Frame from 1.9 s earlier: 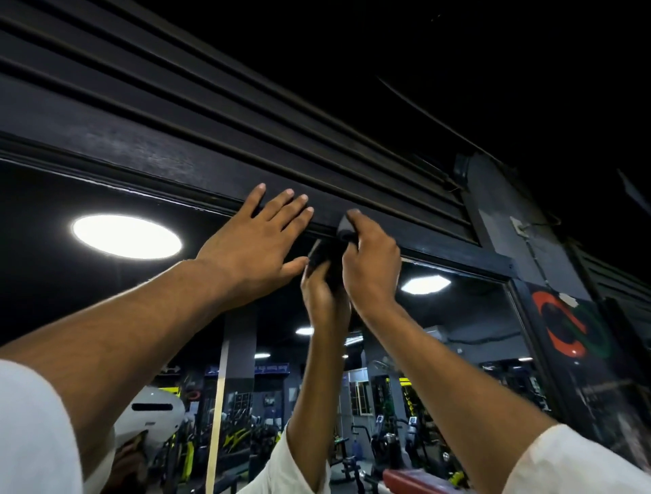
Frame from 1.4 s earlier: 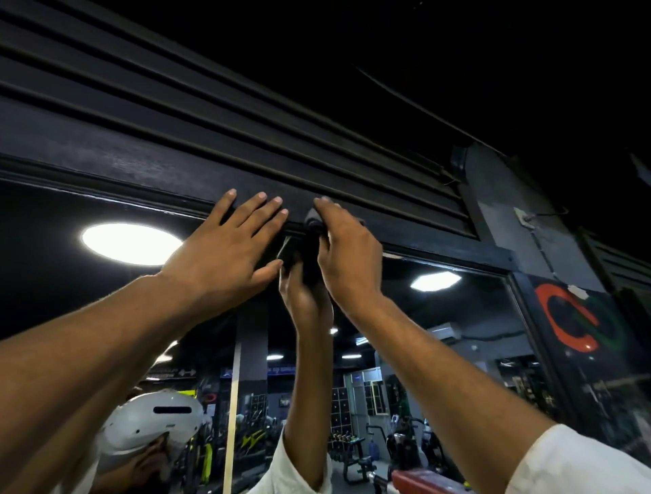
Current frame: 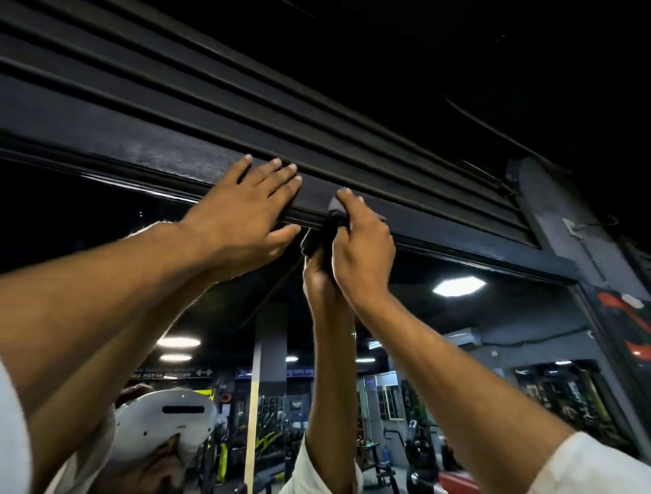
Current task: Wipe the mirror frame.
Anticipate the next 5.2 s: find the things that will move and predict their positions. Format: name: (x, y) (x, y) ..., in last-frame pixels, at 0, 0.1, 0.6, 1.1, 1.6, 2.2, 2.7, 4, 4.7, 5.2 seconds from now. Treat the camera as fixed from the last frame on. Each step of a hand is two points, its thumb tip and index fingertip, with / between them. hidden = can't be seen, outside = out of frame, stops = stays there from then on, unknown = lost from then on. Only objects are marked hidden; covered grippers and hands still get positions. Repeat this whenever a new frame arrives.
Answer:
dark gray cloth: (339, 210) (360, 201) (314, 206) (301, 183) (200, 182) (94, 136) (75, 137) outside outside outside
left hand: (300, 225)/(300, 172) (282, 222)/(291, 169) (227, 235)/(242, 173) (194, 227)/(216, 169) (87, 211)/(129, 146) outside outside outside outside outside
right hand: (352, 223)/(343, 189) (376, 207)/(361, 181) (328, 214)/(319, 185) (317, 191)/(309, 165) (209, 203)/(209, 157) (105, 145)/(103, 105) (82, 155)/(96, 110) outside outside outside

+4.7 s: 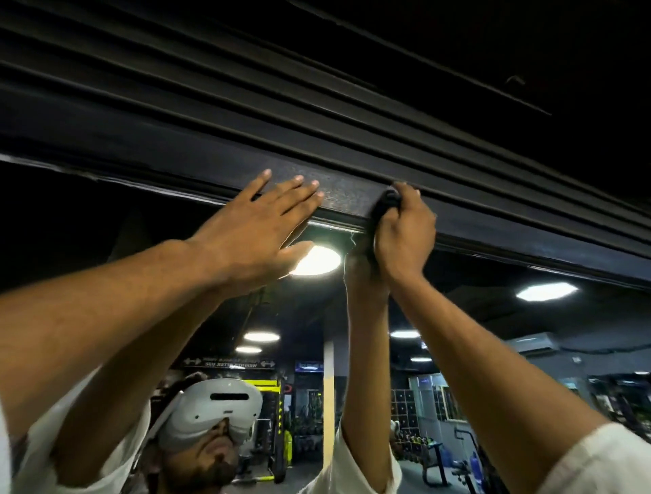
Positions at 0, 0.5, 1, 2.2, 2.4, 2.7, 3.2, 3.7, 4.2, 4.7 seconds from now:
dark gray cloth: (389, 203) (345, 219) (203, 154) (228, 155) (217, 142) (152, 134) outside outside outside outside
left hand: (315, 237)/(322, 184) (315, 242)/(318, 186) (137, 198)/(172, 140) (51, 196)/(97, 131) (54, 196)/(95, 129) outside/(19, 106) outside outside outside outside
right hand: (401, 207)/(392, 184) (351, 225)/(351, 190) (205, 167)/(207, 135) (216, 161)/(244, 139) (208, 149)/(226, 139) (148, 144)/(169, 120) outside outside outside outside

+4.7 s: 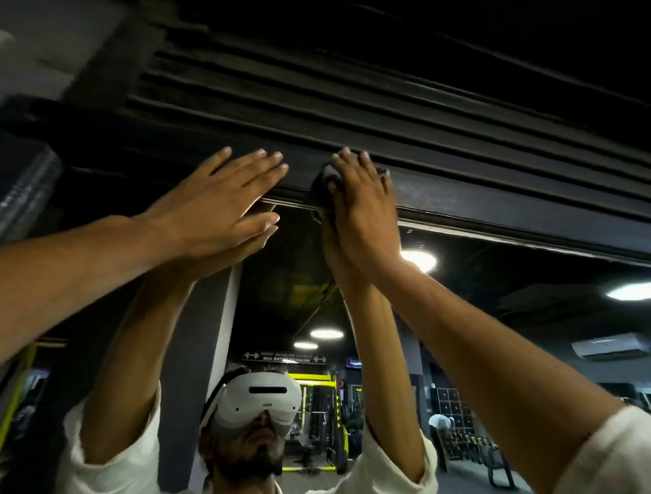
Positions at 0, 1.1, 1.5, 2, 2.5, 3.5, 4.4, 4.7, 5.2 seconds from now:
dark gray cloth: (331, 178) (136, 146) (68, 113) (21, 144) (156, 175) outside hidden hidden hidden
left hand: (276, 212)/(284, 159) (80, 178)/(117, 130) (4, 180)/(20, 117) outside/(1, 126) (132, 204)/(141, 137) outside/(5, 418) unknown
right hand: (339, 181)/(339, 157) (133, 165)/(160, 137) (63, 121)/(83, 100) (35, 164)/(26, 139) (155, 199)/(165, 164) outside unknown

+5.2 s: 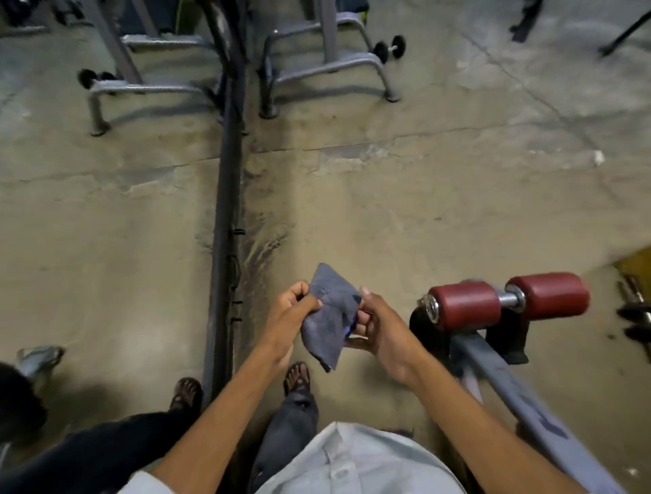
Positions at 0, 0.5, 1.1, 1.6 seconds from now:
dark gray cloth: (330, 315) (391, 271) (466, 269) (485, 285)
left hand: (325, 303)/(310, 308) (376, 270)/(387, 253) (452, 262)/(485, 263) (480, 272)/(508, 288)
right hand: (359, 292)/(339, 305) (396, 278)/(410, 270) (474, 274)/(493, 269) (476, 288)/(504, 304)

